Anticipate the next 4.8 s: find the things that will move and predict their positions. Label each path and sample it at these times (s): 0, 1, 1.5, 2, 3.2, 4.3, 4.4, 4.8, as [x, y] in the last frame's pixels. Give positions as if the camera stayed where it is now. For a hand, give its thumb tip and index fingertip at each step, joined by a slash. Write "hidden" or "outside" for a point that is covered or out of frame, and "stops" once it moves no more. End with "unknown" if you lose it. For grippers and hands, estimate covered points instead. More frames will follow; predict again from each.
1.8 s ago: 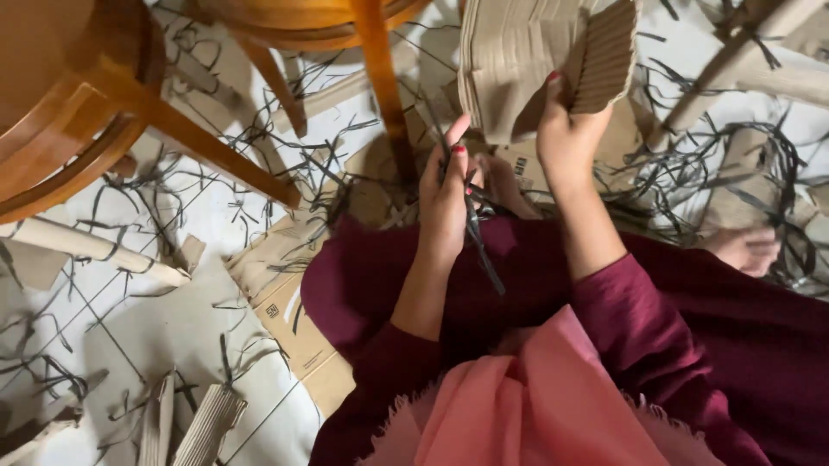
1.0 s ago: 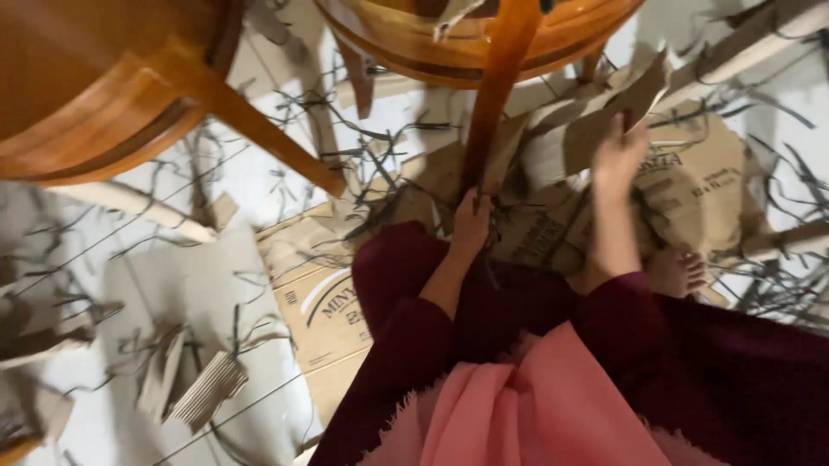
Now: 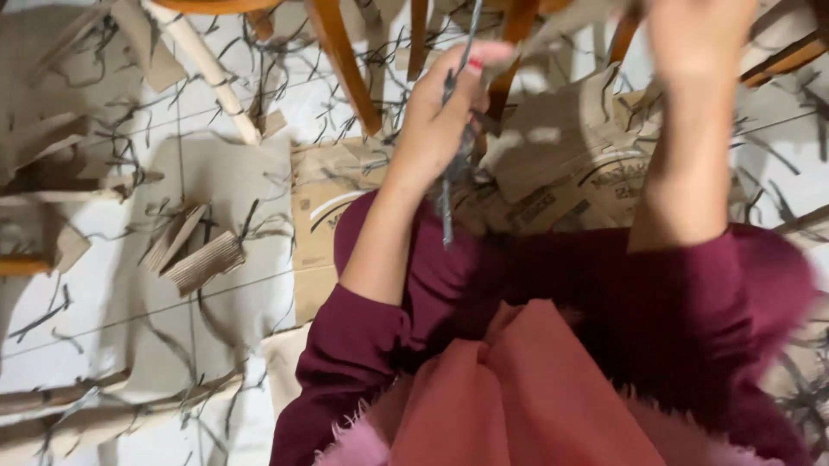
short corrugated cardboard piece: [570, 22] [510, 63] [493, 105] [477, 136] [439, 149] [461, 169] [465, 172] [465, 176]
long corrugated cardboard strip: [557, 129] [557, 129] [557, 129] [557, 129] [541, 104] [549, 130] stops
scissors: [464, 91] [428, 130] hidden hidden [469, 155] stops
varnished round-seat wooden chair: [525, 19] [525, 19] [525, 19] [525, 19] [525, 19] [543, 32] [544, 22] [541, 33]
left hand: [476, 68]/[504, 50] [446, 141]/[408, 110] [470, 111]/[468, 102] [460, 123]/[464, 104] [412, 129]/[426, 132] [437, 142]/[443, 143] [441, 146]/[446, 146] [443, 151]/[443, 147]
right hand: outside [514, 71]/[520, 63] [521, 92]/[523, 71] [500, 140]/[501, 133] [548, 121]/[544, 119] [479, 133]/[469, 135] [451, 152]/[477, 137] [449, 170]/[462, 155]

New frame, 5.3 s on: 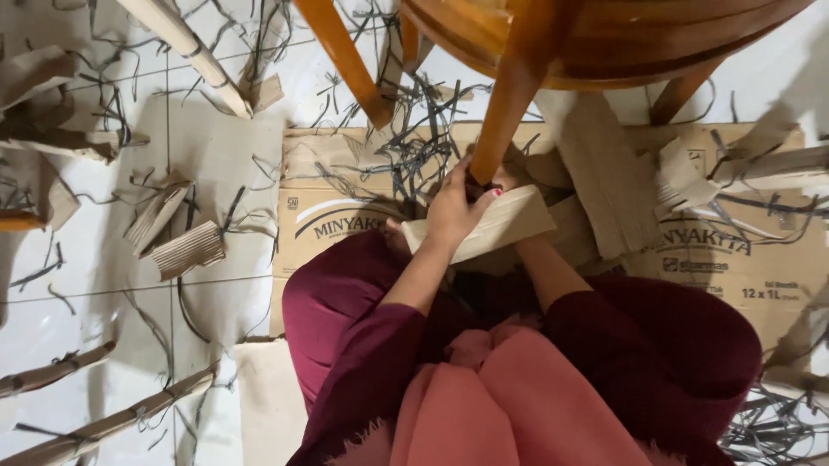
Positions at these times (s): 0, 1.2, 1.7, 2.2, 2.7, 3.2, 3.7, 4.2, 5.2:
short corrugated cardboard piece: [490, 223] [485, 220] [489, 217] [476, 228] [452, 230] [442, 257] [449, 288] [385, 340] [427, 256]
varnished round-seat wooden chair: [596, 36] outside outside outside outside outside [561, 129] stops
left hand: [497, 191]/[467, 156] [486, 183]/[454, 181] [489, 173]/[460, 172] [471, 188]/[432, 178] [447, 196]/[414, 185] [425, 212]/[390, 195] [362, 261]/[334, 250] [347, 384]/[313, 349] [420, 279]/[404, 252]
right hand: [464, 196]/[468, 187] [643, 114]/[664, 89] [654, 111]/[673, 78] [640, 132]/[667, 108] [626, 155]/[659, 147] [559, 203]/[630, 186] [415, 365]/[439, 268] [381, 394]/[361, 363] [391, 270]/[429, 291]

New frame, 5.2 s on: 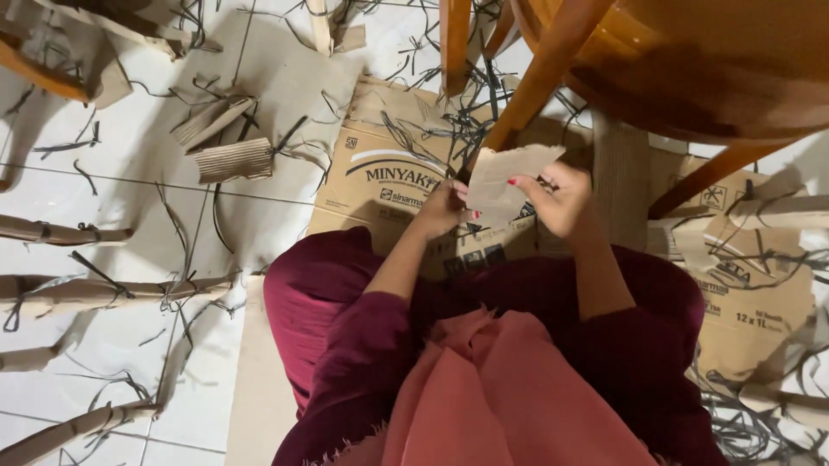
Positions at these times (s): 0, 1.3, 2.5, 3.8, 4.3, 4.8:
short corrugated cardboard piece: [510, 184] [514, 146] [511, 133] [511, 127] stops
left hand: [479, 217]/[466, 193] [474, 214]/[448, 193] [491, 165]/[470, 162] [495, 157]/[475, 163] [494, 153]/[474, 147] [489, 150]/[465, 133]
right hand: [502, 168]/[533, 193] [521, 127]/[539, 134] [520, 127]/[549, 114] [472, 201]/[475, 201] [541, 184]/[547, 181] [552, 147]/[529, 149]

